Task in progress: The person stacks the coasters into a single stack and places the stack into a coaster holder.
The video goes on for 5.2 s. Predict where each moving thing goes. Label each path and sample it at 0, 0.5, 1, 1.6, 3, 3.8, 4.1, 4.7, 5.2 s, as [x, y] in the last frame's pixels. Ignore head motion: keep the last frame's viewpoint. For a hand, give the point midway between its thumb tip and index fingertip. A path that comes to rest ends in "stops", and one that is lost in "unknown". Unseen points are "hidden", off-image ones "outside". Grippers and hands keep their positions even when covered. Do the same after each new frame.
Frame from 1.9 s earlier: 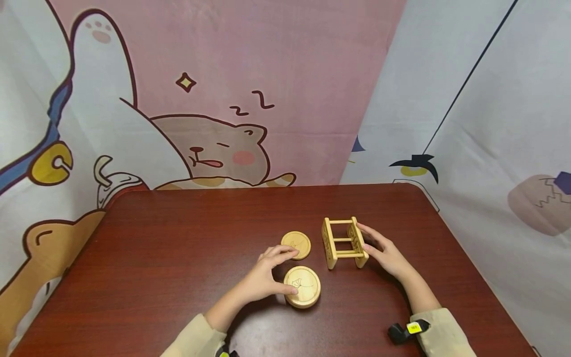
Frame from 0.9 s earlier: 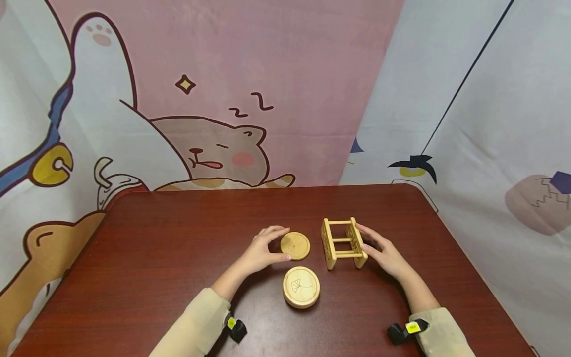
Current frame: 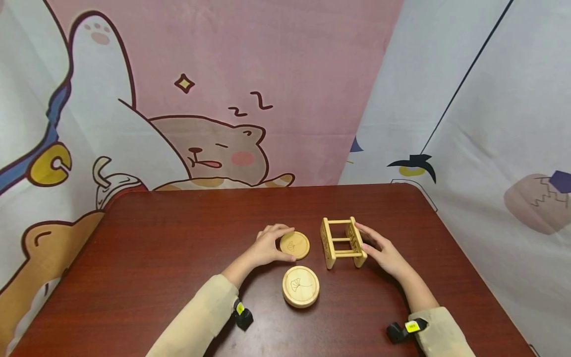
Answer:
round wooden coaster: [294, 245] [295, 245] [294, 245] [292, 245] [299, 263] [300, 278] [301, 281] stops
left hand: [301, 245] [302, 247] [302, 247] [300, 246] [307, 266] [309, 281] [309, 284] stops

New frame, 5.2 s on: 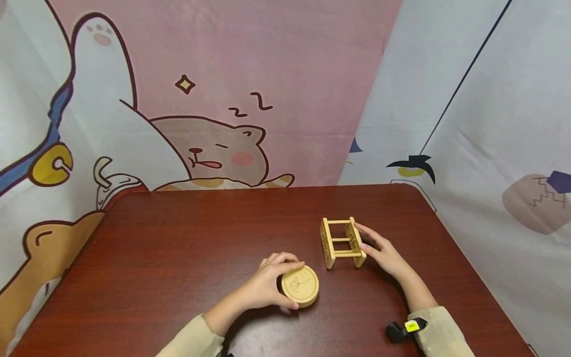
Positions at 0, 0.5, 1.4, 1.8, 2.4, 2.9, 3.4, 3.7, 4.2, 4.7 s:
right hand: [365, 235] [369, 232] [352, 257] [332, 278] [320, 294] [315, 294] stops

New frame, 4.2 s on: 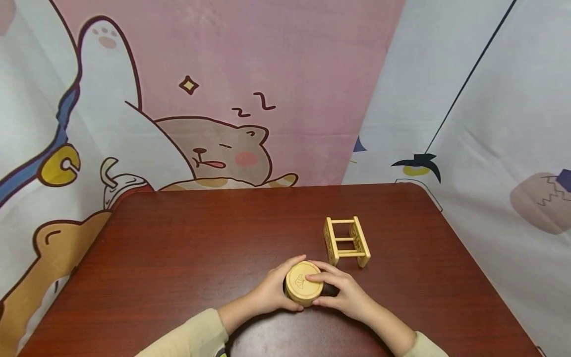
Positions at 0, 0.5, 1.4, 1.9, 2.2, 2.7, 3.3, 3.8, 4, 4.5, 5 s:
stack of round wooden coasters: [304, 284] [303, 284] [304, 286] [305, 286] [305, 285] [306, 283] [305, 278] [306, 268] [307, 265] [310, 256] [309, 247]
left hand: [311, 283] [310, 283] [311, 285] [311, 285] [312, 287] [312, 287] [311, 281] [309, 267] [309, 263] [309, 253] [307, 243]
right hand: [317, 292] [316, 292] [316, 295] [316, 294] [317, 294] [317, 292] [317, 287] [318, 277] [320, 274] [323, 264] [321, 256]

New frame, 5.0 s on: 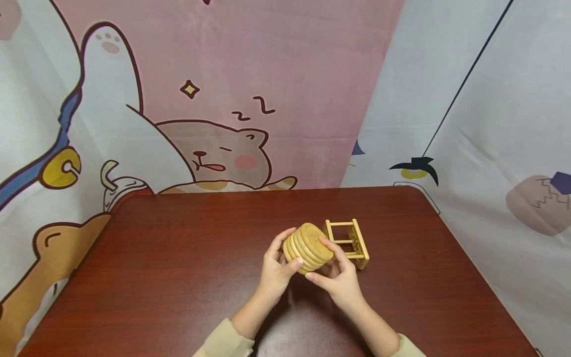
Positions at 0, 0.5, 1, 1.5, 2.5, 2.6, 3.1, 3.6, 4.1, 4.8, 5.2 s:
stack of round wooden coasters: [308, 249] [306, 249] [309, 250] [311, 250] [317, 256] [319, 256] [329, 249] [340, 240] [346, 229] stops
left hand: [306, 245] [307, 244] [311, 245] [313, 244] [323, 252] [326, 252] [336, 244] [347, 236] [354, 225] stops
right hand: [320, 258] [323, 253] [326, 253] [329, 254] [335, 253] [336, 253] [343, 248] [352, 241] [358, 229] stops

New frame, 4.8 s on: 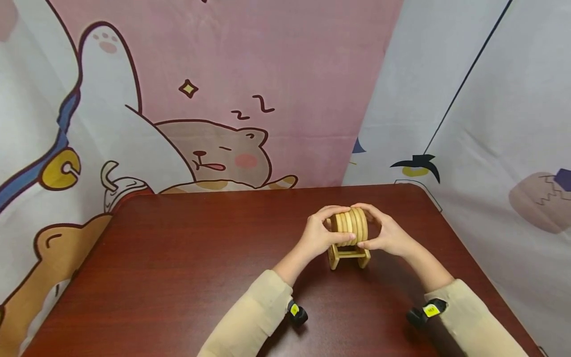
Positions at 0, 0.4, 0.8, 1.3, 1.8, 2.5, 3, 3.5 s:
left hand: [359, 223] [358, 223] [361, 224] [360, 227] [360, 231] [359, 234] [356, 231] [343, 232]
right hand: [363, 226] [362, 226] [364, 227] [363, 230] [362, 233] [362, 235] [365, 235] [369, 237]

